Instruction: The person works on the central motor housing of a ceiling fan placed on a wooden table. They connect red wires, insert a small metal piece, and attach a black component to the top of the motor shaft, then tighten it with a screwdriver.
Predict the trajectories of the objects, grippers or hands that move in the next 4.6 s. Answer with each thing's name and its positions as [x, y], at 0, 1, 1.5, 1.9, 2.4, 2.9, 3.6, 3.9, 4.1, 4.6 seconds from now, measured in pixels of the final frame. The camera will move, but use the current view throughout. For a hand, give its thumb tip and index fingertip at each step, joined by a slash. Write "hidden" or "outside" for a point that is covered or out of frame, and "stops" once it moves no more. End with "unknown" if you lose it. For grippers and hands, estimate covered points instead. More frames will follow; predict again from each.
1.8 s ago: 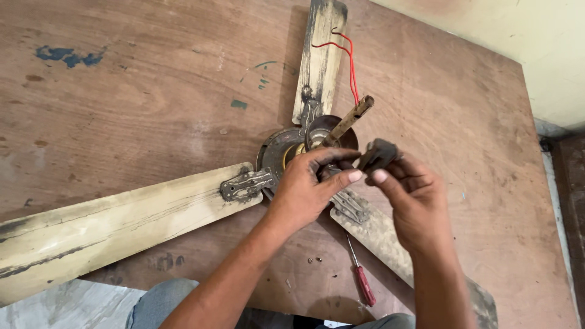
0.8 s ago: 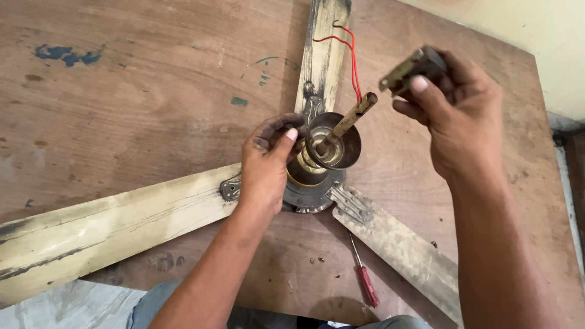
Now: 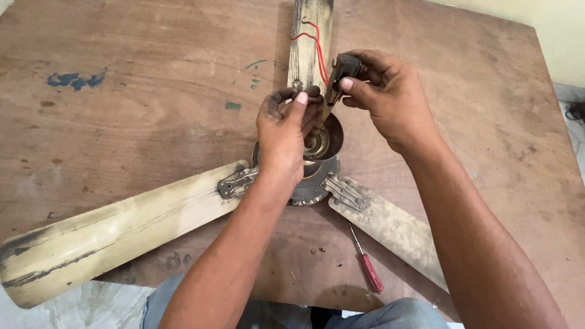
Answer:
dark metal bolt: [314, 99] [325, 88] [327, 85] [325, 82] hidden hidden hidden hidden hidden hidden
left hand: [302, 95]/[296, 91] [316, 87]/[308, 79] [323, 88]/[318, 80] [320, 87]/[319, 76] [324, 82]/[322, 91] [323, 88]/[326, 77] [322, 76]/[322, 99] [322, 74]/[324, 93] [320, 78]/[318, 86] [338, 112]/[322, 73]

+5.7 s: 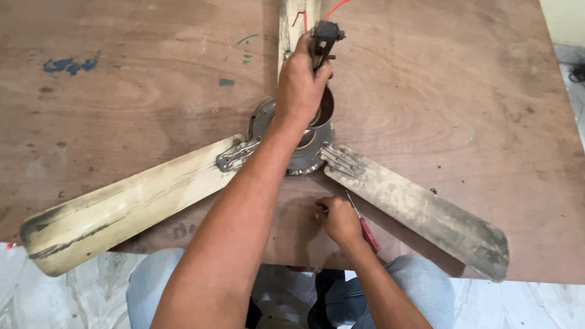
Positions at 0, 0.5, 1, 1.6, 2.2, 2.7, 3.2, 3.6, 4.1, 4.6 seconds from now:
black rubber and metal shackle clamp: [324, 40] [324, 37] [317, 38] [309, 40] [312, 41] [319, 39] [323, 34] stops
small metal washer: hidden hidden hidden hidden hidden [324, 186] [350, 53] [336, 49] [334, 49] [331, 51]
left hand: [327, 60]/[318, 33] [329, 61]/[318, 33] [324, 60]/[308, 8] [321, 58]/[316, 37] [322, 58]/[317, 46] [327, 59]/[319, 40] stops
right hand: [319, 214]/[318, 202] [313, 215]/[311, 207] [322, 212]/[317, 210] [318, 214]/[317, 206] [316, 216]/[311, 216] [329, 187]/[326, 183] [358, 55]/[351, 50] [340, 49]/[336, 41] [345, 49]/[339, 47] [338, 52]/[338, 53]

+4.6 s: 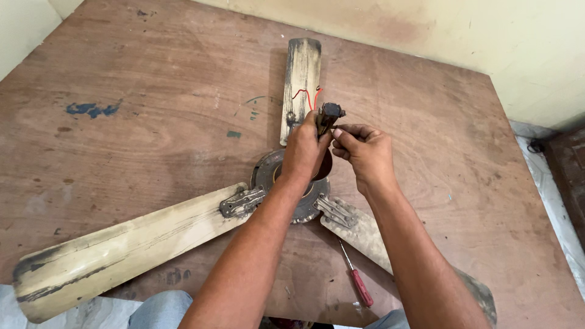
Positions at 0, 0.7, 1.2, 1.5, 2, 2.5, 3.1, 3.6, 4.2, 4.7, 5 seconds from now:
right hand: [338, 131]/[338, 131] [334, 132]/[331, 125] [351, 132]/[349, 122] [351, 130]/[349, 124] [342, 135]/[342, 126] [342, 137]/[341, 127] [339, 137]/[339, 130] [342, 121]/[341, 143] [349, 131]/[335, 144] [335, 147]/[341, 137] [331, 149]/[337, 136]

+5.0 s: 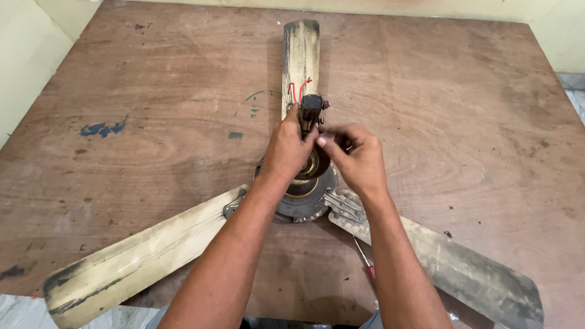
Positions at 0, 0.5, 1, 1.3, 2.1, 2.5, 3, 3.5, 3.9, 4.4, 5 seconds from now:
left hand: [316, 128]/[306, 108] [314, 127]/[310, 108] [310, 130]/[312, 115] [313, 128]/[312, 110] [313, 126]/[309, 104] [313, 127]/[312, 107] [311, 128]/[311, 108] [311, 127]/[309, 107] [302, 119]/[310, 113] [312, 129]/[309, 111] [316, 127]/[308, 108]
right hand: [322, 137]/[327, 121] [318, 141]/[325, 113] [315, 145]/[331, 113] [312, 150]/[328, 113] [308, 147]/[327, 107] [305, 146]/[323, 111] [305, 150]/[329, 112] [308, 147]/[330, 115] [305, 147]/[329, 111] [304, 150]/[324, 113] [317, 132]/[328, 108]

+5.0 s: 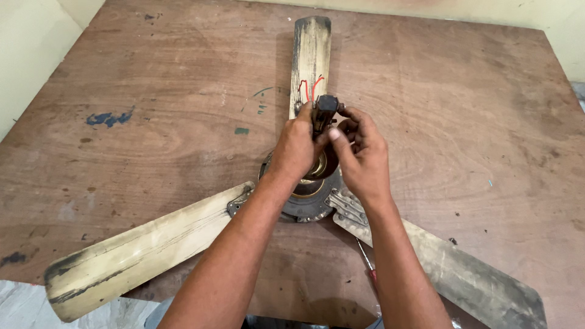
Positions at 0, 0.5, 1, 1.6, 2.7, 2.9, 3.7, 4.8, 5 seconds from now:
left hand: [328, 127]/[320, 107] [329, 131]/[315, 99] [327, 132]/[314, 101] [327, 132]/[314, 103] [331, 129]/[320, 110] [333, 129]/[322, 110] [322, 142]/[320, 88] [312, 126]/[322, 103] [312, 126]/[319, 101]
right hand: [330, 132]/[342, 109] [340, 122]/[338, 116] [339, 123]/[337, 115] [339, 127]/[338, 120] [333, 129]/[335, 119] [332, 129]/[335, 117] [334, 131]/[336, 118] [333, 127]/[331, 120] [333, 126]/[330, 121]

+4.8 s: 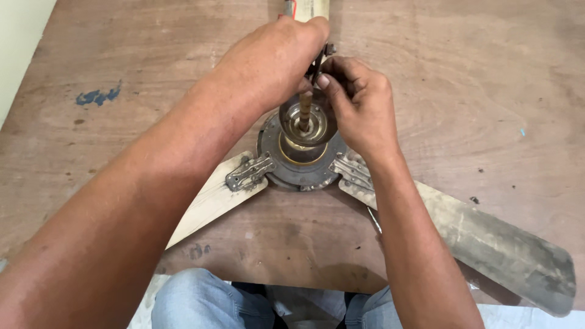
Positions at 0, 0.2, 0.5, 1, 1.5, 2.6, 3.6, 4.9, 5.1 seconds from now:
three-blade ceiling fan: [303, 147] [303, 147] [303, 147] [303, 147] [303, 147] [303, 147] [303, 147] [314, 169] [320, 161]
black rubber and metal shackle clamp: [319, 60] [321, 63] [322, 62] [319, 60] [316, 60] [319, 76] hidden [313, 61] [318, 55]
left hand: [299, 79]/[307, 47] [299, 79]/[303, 44] [300, 77]/[305, 42] [300, 84]/[309, 45] [297, 86]/[304, 44] [302, 95]/[310, 63] [323, 73]/[328, 21] [335, 145]/[299, 101] [325, 149]/[301, 89]
right hand: [324, 77]/[320, 69] [323, 76]/[320, 69] [322, 74]/[316, 73] [325, 82]/[325, 68] [318, 76]/[318, 66] [322, 95]/[327, 87] [368, 230]/[369, 222] [343, 201]/[361, 160] [351, 193]/[372, 155]

